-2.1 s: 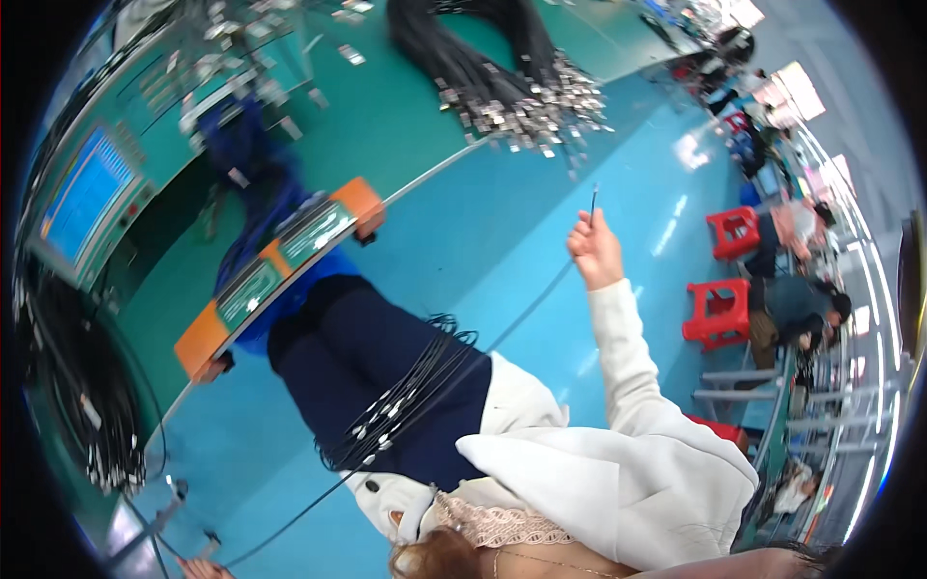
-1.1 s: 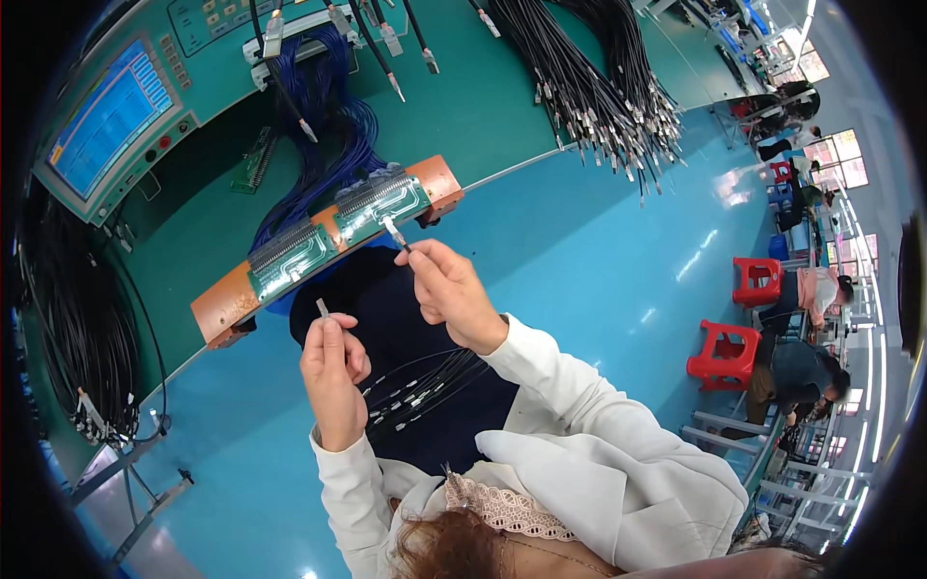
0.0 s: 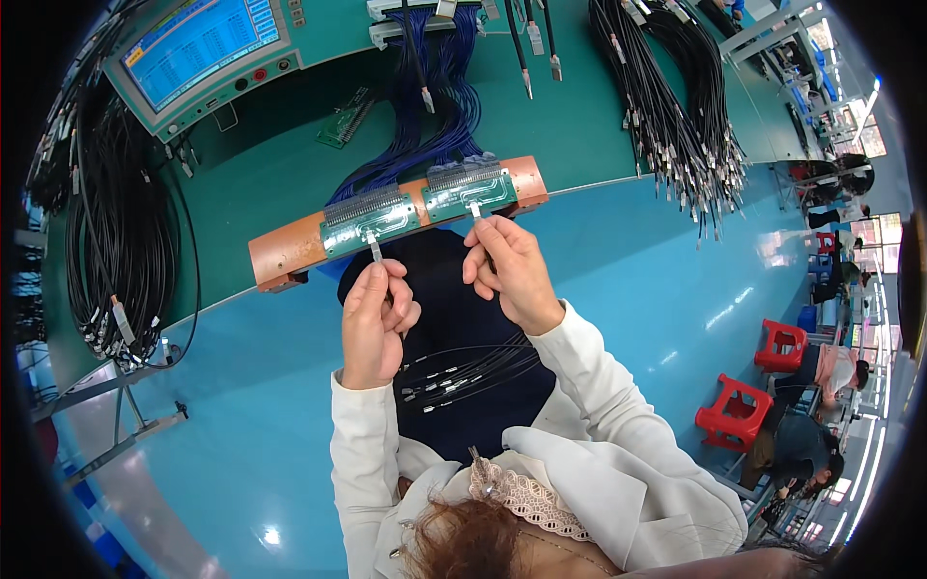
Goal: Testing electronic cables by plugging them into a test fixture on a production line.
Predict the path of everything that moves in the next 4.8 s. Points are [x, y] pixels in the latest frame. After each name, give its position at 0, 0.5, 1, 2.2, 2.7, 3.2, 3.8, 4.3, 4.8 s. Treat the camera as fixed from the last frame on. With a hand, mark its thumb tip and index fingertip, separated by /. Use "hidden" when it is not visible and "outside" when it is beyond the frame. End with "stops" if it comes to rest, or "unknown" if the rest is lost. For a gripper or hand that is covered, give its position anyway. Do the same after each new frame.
black cable with metal plugs: [446, 385] [447, 388] [441, 390] [417, 425] [417, 425] [417, 425] [477, 427] hidden hidden
black cable with metal plugs: hidden hidden hidden [169, 358] [311, 429] [421, 470] [462, 417] [473, 400] [452, 411]
left hand: [375, 265]/[400, 272] [374, 263]/[396, 272] [370, 257]/[393, 262] [187, 385]/[174, 372] [155, 390]/[165, 366] [161, 487]/[170, 482] [327, 453]/[342, 449] [217, 442]/[218, 427] [213, 393]/[221, 381]

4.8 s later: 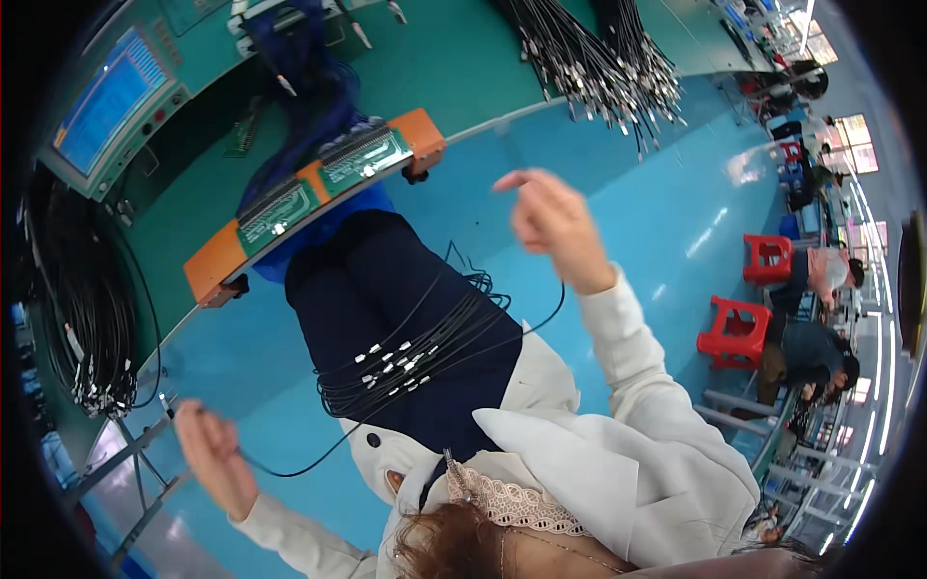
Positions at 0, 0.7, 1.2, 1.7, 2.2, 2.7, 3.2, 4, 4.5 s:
black cable with metal plugs: [413, 385] [372, 347] [374, 347] [374, 348] [373, 347] [367, 349] [351, 373] stops
black cable with metal plugs: hidden hidden hidden hidden hidden hidden hidden [65, 396] [320, 444]
left hand: [187, 417]/[192, 405] [297, 289]/[320, 291] [300, 288]/[324, 290] [292, 262]/[315, 259] unknown
right hand: [535, 183]/[508, 181] [409, 226]/[398, 241] [409, 228]/[411, 221] [385, 186]/[373, 213] [384, 184]/[374, 213] [374, 186]/[366, 209] [455, 185]/[448, 196] [347, 318]/[338, 319] [255, 371]/[259, 392]

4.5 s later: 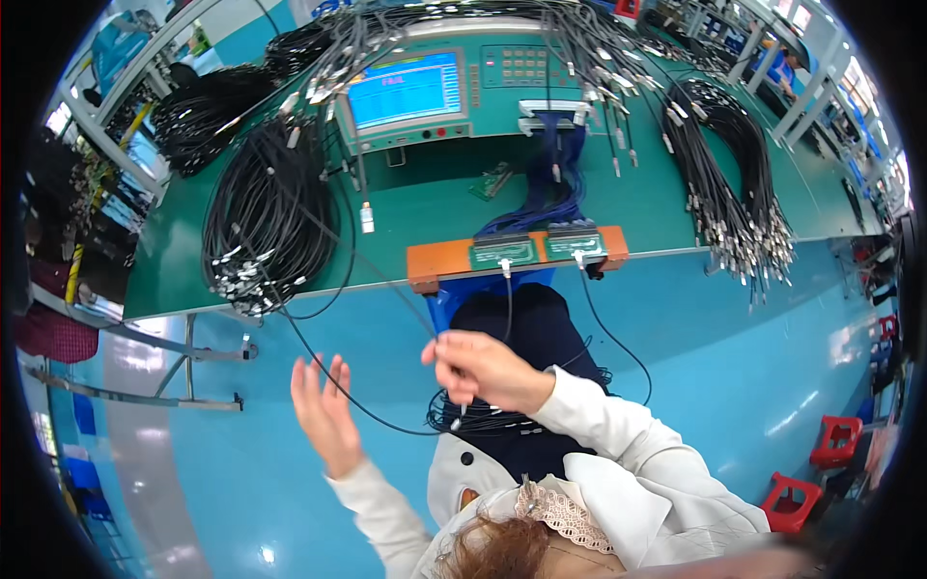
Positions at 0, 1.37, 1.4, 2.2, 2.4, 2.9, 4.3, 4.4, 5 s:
black cable with metal plugs: [508, 321] [523, 385] [535, 387] [585, 399] [565, 393] [511, 389] stops
black cable with metal plugs: [456, 423] [540, 425] [545, 427] [629, 310] [617, 425] [561, 460] [556, 437] stops
left hand: [312, 369]/[311, 357] [511, 346]/[519, 365] [517, 359]/[526, 377] [216, 386]/[206, 348] [185, 391]/[164, 364] [462, 289]/[469, 293] [498, 292]/[506, 294] stops
right hand: [441, 345]/[430, 363] [578, 321]/[572, 333] [578, 328]/[571, 339] [776, 276]/[763, 268] [757, 285]/[740, 281] [598, 286]/[588, 303] [576, 273]/[572, 289] stops

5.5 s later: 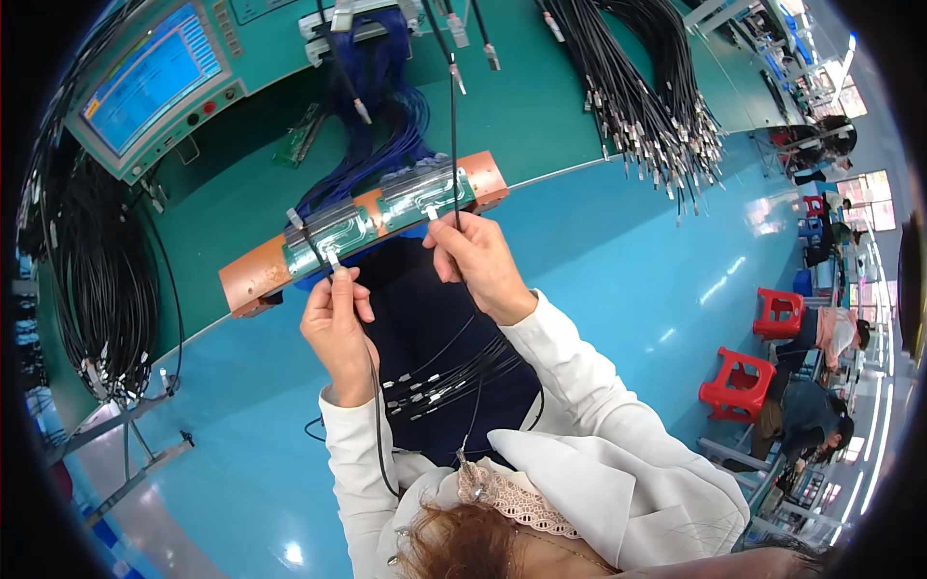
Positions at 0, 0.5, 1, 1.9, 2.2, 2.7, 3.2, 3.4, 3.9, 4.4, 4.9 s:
black cable with metal plugs: [404, 378] [391, 382] [391, 382] [408, 383] [397, 390] [434, 424] [312, 421] stops
black cable with metal plugs: [466, 439] [469, 460] [442, 474] [433, 464] [432, 460] [492, 400] [412, 340] [407, 336] [402, 331] stops
left hand: [340, 271]/[355, 271] [248, 344]/[257, 327] [186, 493]/[185, 474] [365, 353]/[357, 341] [361, 369]/[361, 369] [209, 456]/[205, 439] [340, 350]/[366, 343] [364, 305]/[388, 305] [362, 291]/[385, 294] [350, 280]/[372, 281] [347, 272]/[368, 277]
right hand: [436, 223]/[433, 243] [548, 216]/[526, 213] [702, 236]/[686, 223] [452, 268]/[462, 283] [578, 273]/[570, 283] [701, 215]/[703, 223] [486, 255]/[466, 275] [453, 244]/[438, 262] [442, 237]/[441, 242] [440, 227]/[436, 247] [442, 228]/[438, 250]

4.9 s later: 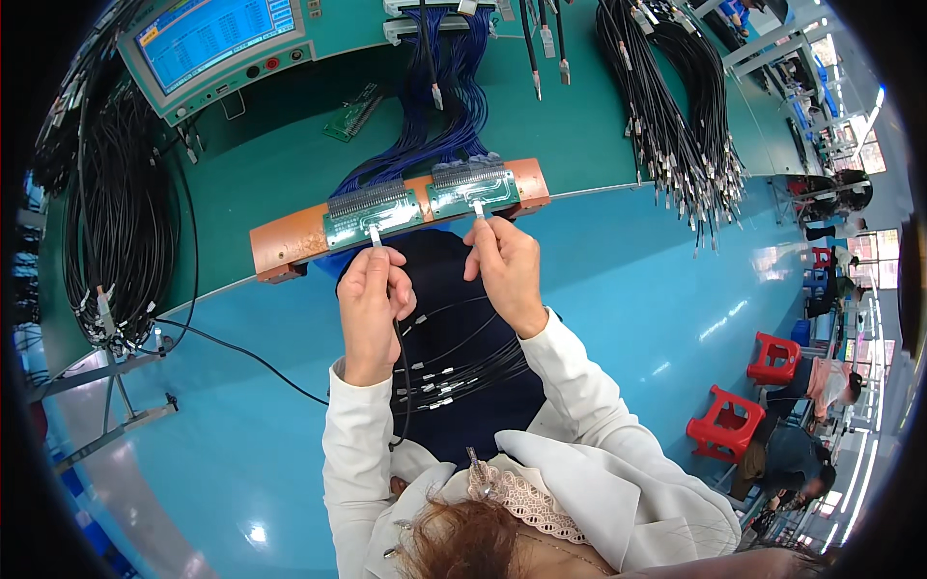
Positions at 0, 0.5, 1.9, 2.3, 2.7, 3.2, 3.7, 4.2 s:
black cable with metal plugs: [420, 320] [424, 316] [424, 316] [424, 316] [426, 311] [420, 339] hidden hidden
black cable with metal plugs: hidden hidden hidden hidden hidden hidden [118, 289] [97, 327]
left hand: [379, 251]/[400, 260] [314, 370]/[308, 370] [308, 351]/[301, 347] [275, 370]/[270, 367] [319, 333]/[342, 323] [226, 424]/[233, 420] [91, 283]/[90, 278] [80, 313]/[74, 302]
right hand: [479, 222]/[470, 244] [557, 263]/[545, 261] [527, 321]/[521, 330] [530, 316]/[524, 321] [514, 253]/[493, 251] [655, 281]/[654, 290] [564, 252]/[564, 256] [353, 334]/[349, 321]

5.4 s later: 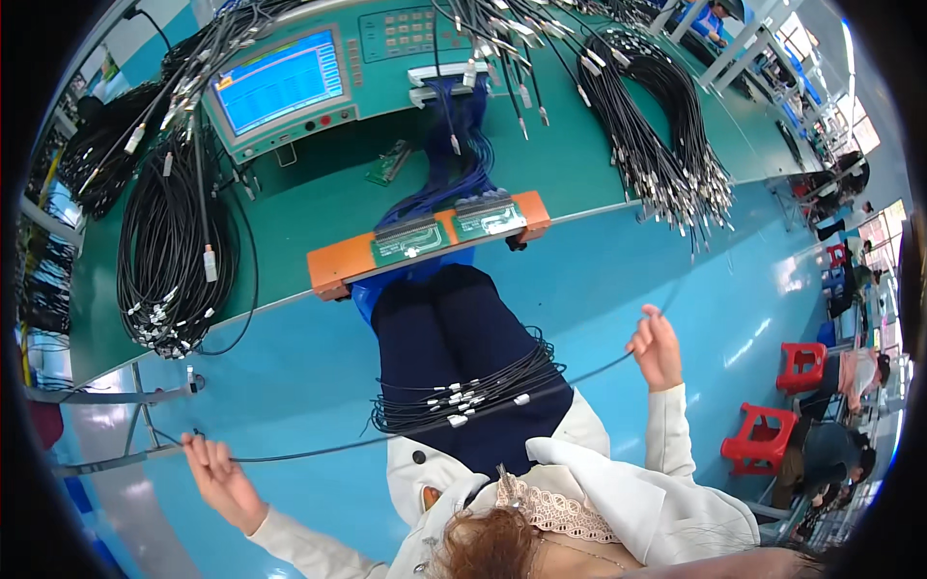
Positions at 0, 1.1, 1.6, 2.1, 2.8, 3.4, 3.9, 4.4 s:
black cable with metal plugs: [459, 420] [462, 403] [459, 404] [463, 399] [462, 398] [466, 397] [439, 416] [439, 416]
left hand: [185, 446]/[188, 439] [422, 299]/[440, 304] [423, 295]/[441, 298] [416, 279]/[434, 280] [415, 276]/[434, 278] [421, 264]/[438, 266] [137, 305]/[134, 297] [146, 292]/[144, 287]
right hand: [652, 313]/[639, 310] [503, 267]/[508, 272] [493, 258]/[495, 267] [496, 246]/[488, 265] [495, 247]/[488, 266] [498, 238]/[490, 256] [508, 297]/[502, 308] [367, 397]/[367, 405]

